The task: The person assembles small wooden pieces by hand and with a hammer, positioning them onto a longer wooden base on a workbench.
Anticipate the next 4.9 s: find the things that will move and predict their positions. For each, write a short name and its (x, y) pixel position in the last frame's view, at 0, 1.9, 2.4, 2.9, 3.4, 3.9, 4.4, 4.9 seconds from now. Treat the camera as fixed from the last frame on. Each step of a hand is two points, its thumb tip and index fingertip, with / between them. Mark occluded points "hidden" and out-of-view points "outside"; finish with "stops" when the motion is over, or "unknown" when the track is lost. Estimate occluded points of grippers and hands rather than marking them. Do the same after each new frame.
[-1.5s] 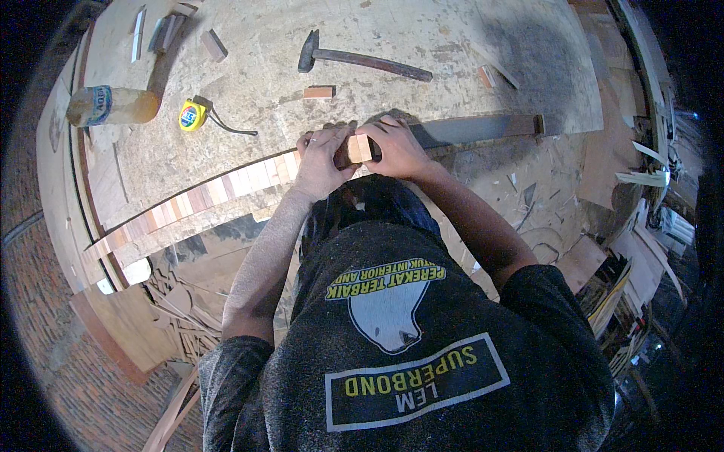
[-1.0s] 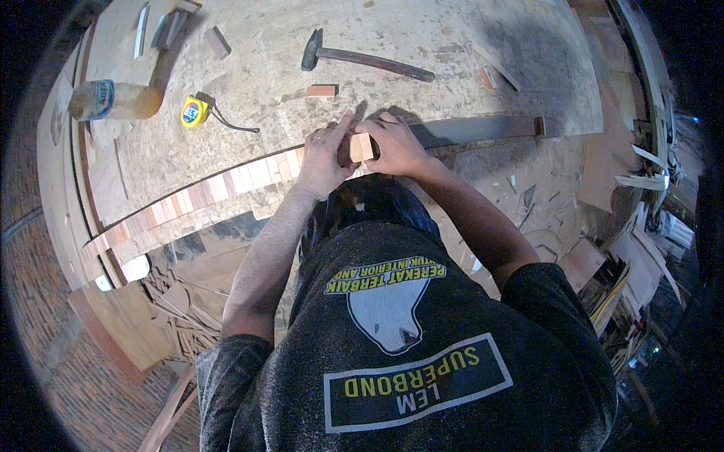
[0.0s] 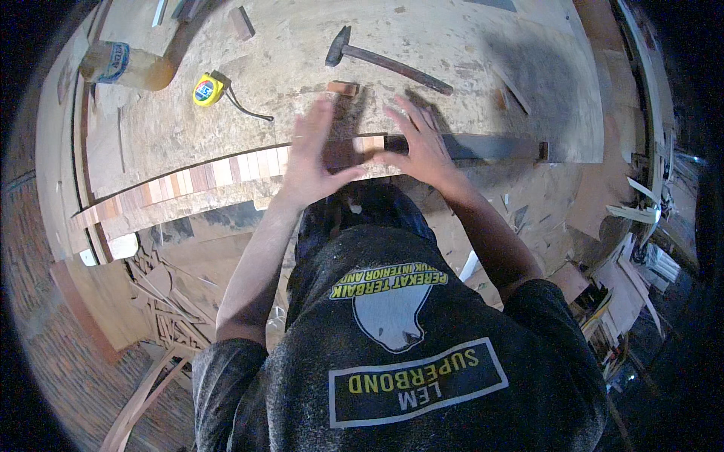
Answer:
small pale wooden block: (379, 144) (365, 155) (382, 146) stops
left hand: (356, 168)/(328, 104) (357, 161)/(351, 149) (353, 161)/(349, 148) (340, 172)/(336, 136) stops
right hand: (378, 155)/(384, 107) (368, 175)/(363, 139) (385, 165)/(385, 132) (373, 163)/(367, 135) (374, 165)/(367, 135) (372, 163)/(362, 134) (373, 166)/(365, 133) (374, 164)/(371, 134)

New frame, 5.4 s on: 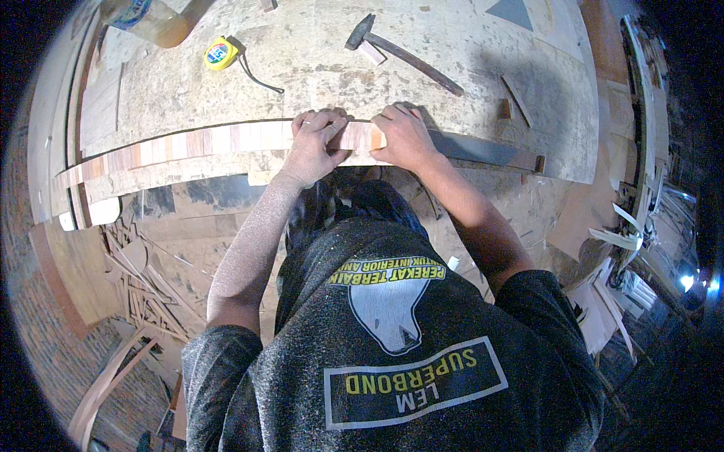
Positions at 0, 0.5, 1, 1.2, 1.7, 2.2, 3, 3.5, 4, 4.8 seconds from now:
small tan wooden block: (503, 108) (503, 108) (503, 108) (503, 108) (503, 108) (500, 107) (432, 133) (406, 140) (388, 138) (390, 138)
left hand: (346, 155)/(346, 120) (306, 129)/(287, 96) (248, 156)/(222, 127) (251, 157)/(225, 128) (346, 125)/(343, 117) (396, 112)/(398, 105) (417, 126)/(422, 117) (366, 147)/(370, 109) (367, 156)/(374, 117) (367, 157)/(374, 121)
right hand: (376, 153)/(378, 123) (346, 110)/(366, 53) (307, 126)/(313, 74) (302, 135)/(303, 87) (438, 120)/(442, 123) (496, 112)/(504, 107) (436, 155)/(443, 110) (405, 156)/(410, 126) (389, 157)/(393, 126) (389, 158)/(391, 125)

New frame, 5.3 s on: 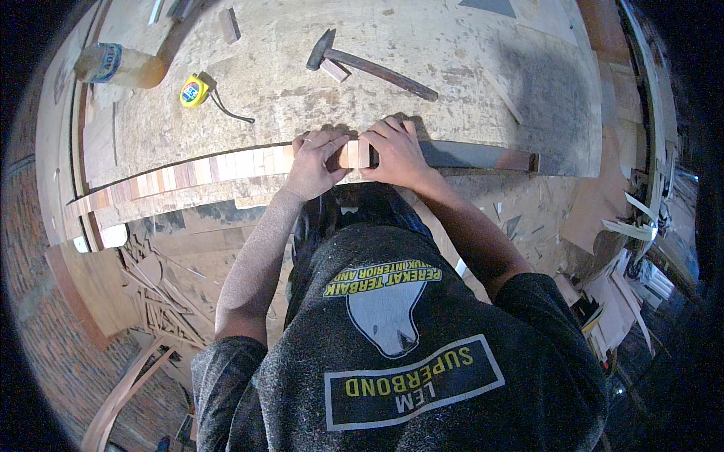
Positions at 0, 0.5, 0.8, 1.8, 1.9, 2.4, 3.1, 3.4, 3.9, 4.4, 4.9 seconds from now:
small reddish-brown wooden block: (335, 70) (335, 70) (335, 70) (335, 70) (335, 70) (335, 70) (343, 109) (334, 127) (304, 149) (310, 167) (343, 164)
left hand: (346, 171)/(348, 137) (345, 171)/(349, 138) (345, 170)/(349, 136) (224, 177)/(195, 147) (227, 185)/(198, 155) (283, 149)/(264, 122) (314, 124)/(304, 102) (339, 140)/(328, 106) (293, 138)/(311, 135) (336, 162)/(340, 141) (341, 164)/(348, 139)
right hand: (367, 170)/(364, 140) (367, 167)/(363, 138) (367, 168)/(364, 141) (297, 153)/(293, 107) (295, 154)/(292, 106) (374, 93)/(381, 87) (362, 114)/(335, 124) (355, 134)/(334, 141) (333, 137)/(310, 145) (297, 139)/(299, 71) (347, 148)/(356, 104)

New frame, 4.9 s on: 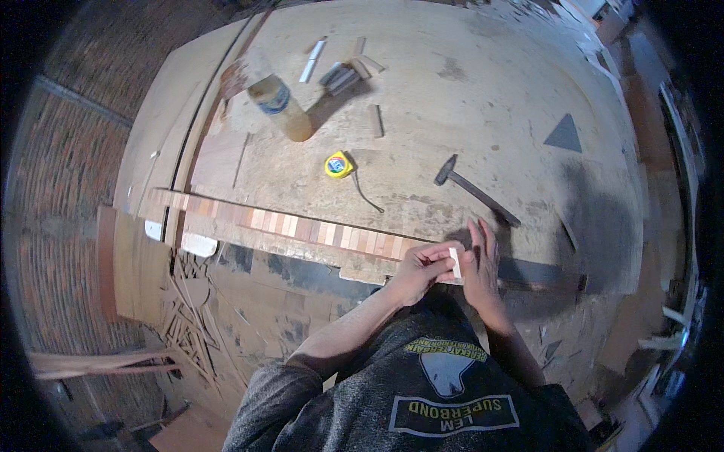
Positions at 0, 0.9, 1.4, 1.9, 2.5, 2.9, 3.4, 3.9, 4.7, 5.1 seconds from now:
small reddish-brown wooden block: (455, 263) (522, 244) (470, 258) (463, 262) stops
left hand: (451, 263)/(459, 247) (480, 249)/(486, 231) (442, 277)/(451, 242) (441, 275)/(451, 246) (441, 277)/(451, 246) (440, 275)/(453, 246) (443, 274)/(451, 247) (440, 275)/(450, 246) (459, 270)/(451, 219) (458, 261)/(441, 212)
right hand: (463, 252)/(471, 221) (512, 262)/(523, 227) (469, 270)/(471, 241) (461, 273)/(461, 246) (459, 276)/(460, 246) (458, 275)/(459, 244) (457, 275)/(459, 247) (459, 273)/(459, 249) (459, 276)/(459, 248) (476, 230)/(494, 201)

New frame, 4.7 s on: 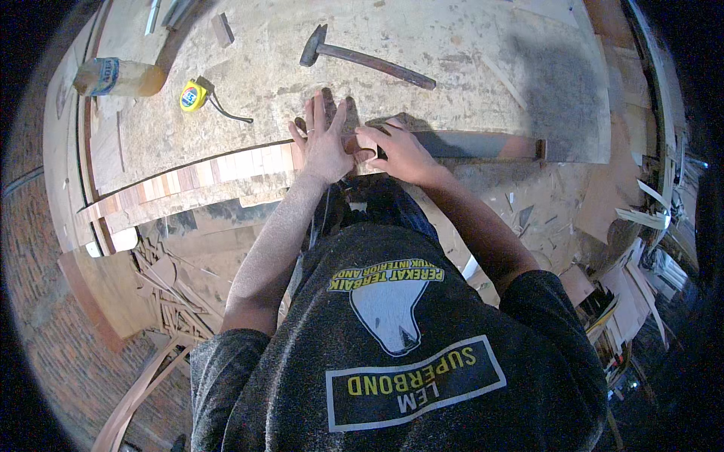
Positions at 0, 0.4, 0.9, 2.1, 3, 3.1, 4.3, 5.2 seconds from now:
small light wooden block: hidden hidden hidden (54, 241) (61, 195) (60, 197) (156, 327) (346, 275)
left hand: (372, 157)/(343, 100) (361, 148)/(318, 96) (223, 258)/(199, 254) (276, 317)/(278, 315) (221, 326)/(224, 325) (217, 326)/(221, 325) (186, 298)/(193, 282) (312, 220)/(320, 179)
right hand: (373, 163)/(362, 131) (367, 104)/(385, 63) (324, 132)/(329, 89) (165, 220)/(164, 218) (74, 177)/(73, 166) (74, 178)/(72, 168) (184, 305)/(188, 291) (351, 246)/(389, 226)

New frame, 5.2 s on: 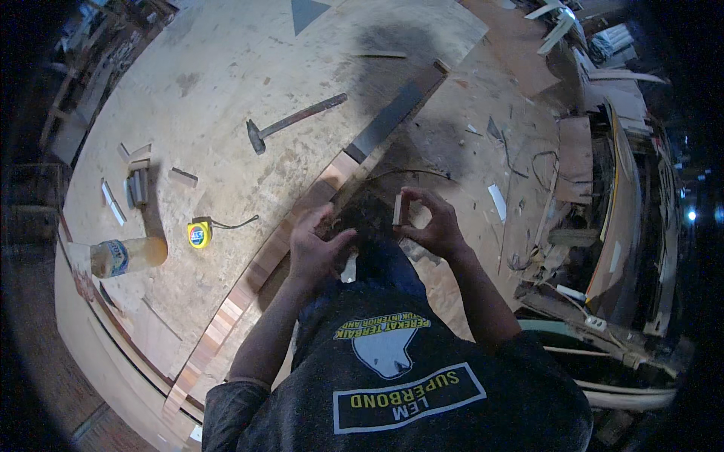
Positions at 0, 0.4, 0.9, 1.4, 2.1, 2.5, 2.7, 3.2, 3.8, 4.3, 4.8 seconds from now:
small light wooden block: (399, 210) (366, 136) (355, 138) (353, 143) stops
left hand: (353, 237)/(334, 207) (330, 214)/(305, 189) (324, 217)/(303, 196) (323, 216)/(304, 194) (324, 215)/(305, 193) stops
right hand: (394, 230)/(403, 192) (370, 165)/(356, 143) (362, 169)/(343, 152) (363, 171)/(340, 155) (361, 172)/(336, 155) (363, 172)/(337, 151) (364, 171)/(339, 152) stops

